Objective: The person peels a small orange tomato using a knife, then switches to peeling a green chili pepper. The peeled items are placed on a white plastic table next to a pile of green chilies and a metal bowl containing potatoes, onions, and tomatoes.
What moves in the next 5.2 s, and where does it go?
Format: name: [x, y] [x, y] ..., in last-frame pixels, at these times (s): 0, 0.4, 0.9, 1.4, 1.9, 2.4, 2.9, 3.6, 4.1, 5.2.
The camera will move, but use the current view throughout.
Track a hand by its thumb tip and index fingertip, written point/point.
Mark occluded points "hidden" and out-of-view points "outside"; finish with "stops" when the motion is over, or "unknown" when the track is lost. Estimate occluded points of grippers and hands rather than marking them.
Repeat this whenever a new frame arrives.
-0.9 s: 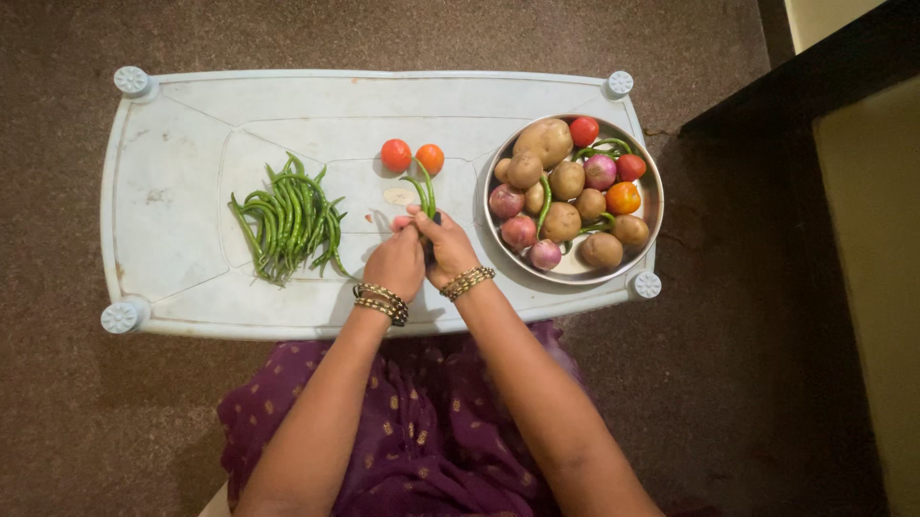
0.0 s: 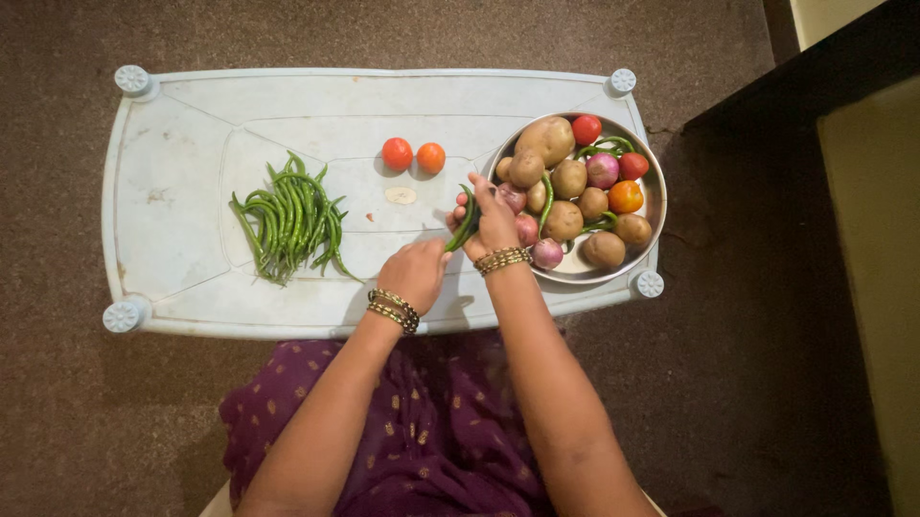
pair of green chilies: [466, 221] [446, 206] [432, 196] [451, 200] [466, 224] [429, 195] [429, 191] [455, 233] [451, 214] [454, 217]
small black cloth-like tool: [471, 213] [448, 231] [447, 229] [445, 225] [472, 213] hidden hidden hidden [484, 202] [461, 205]
left hand: [448, 255]/[438, 257] [437, 244]/[425, 247] [423, 245]/[421, 237] [437, 244]/[428, 244] [448, 255]/[437, 255] [423, 239]/[420, 240] [422, 243]/[419, 236] [448, 254]/[437, 257] [441, 250]/[430, 253] [440, 250]/[428, 252]
right hand: [482, 180]/[472, 176] [470, 182]/[435, 204] [422, 209]/[414, 204] [442, 194]/[433, 185] [480, 178]/[468, 174] [436, 199]/[429, 189] [422, 212]/[413, 211] [460, 189]/[452, 186] [502, 178]/[484, 179] [456, 187]/[446, 182]

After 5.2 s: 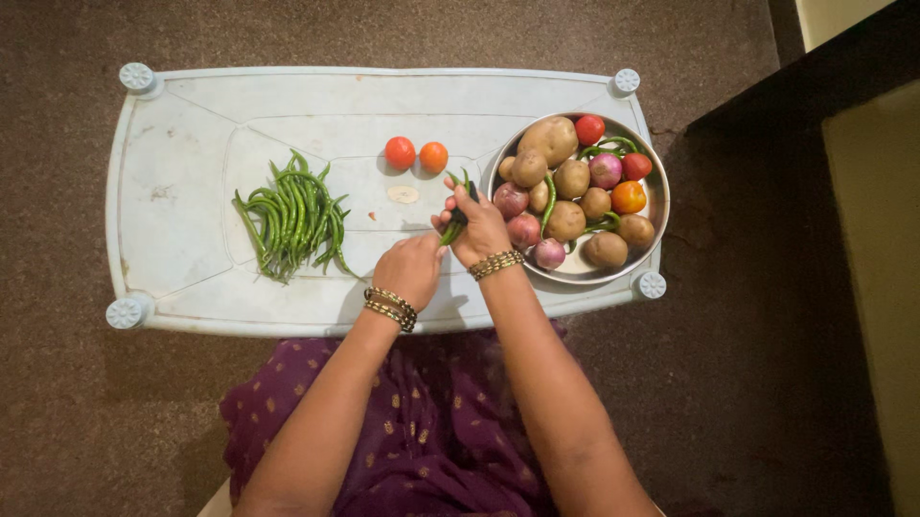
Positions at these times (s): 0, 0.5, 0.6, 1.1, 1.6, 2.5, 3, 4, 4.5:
pair of green chilies: [457, 217] [458, 216] [442, 206] [440, 197] [320, 197] hidden hidden hidden hidden
small black cloth-like tool: [464, 205] [484, 200] [475, 197] [449, 206] [469, 205] [597, 199] [605, 200] [623, 201] [523, 206]
long green chili: [551, 201] [551, 201] [551, 201] [551, 201] [551, 201] [551, 201] [554, 190] [620, 195] [503, 198]
curved green chili: [602, 224] [602, 224] [602, 224] [602, 224] [602, 224] [602, 224] [602, 224] [602, 224] [476, 214]
left hand: [443, 250]/[431, 252] [446, 252]/[435, 253] [433, 243]/[424, 247] [434, 252]/[426, 252] [333, 225]/[326, 240] outside outside [459, 383]/[466, 363] [446, 253]/[440, 225]
right hand: [459, 187]/[449, 182] [484, 178]/[478, 175] [465, 187]/[464, 179] [437, 202]/[433, 197] [464, 193]/[458, 187] [591, 200]/[600, 185] [539, 204]/[538, 196] [616, 203]/[629, 199] [499, 213]/[508, 199]

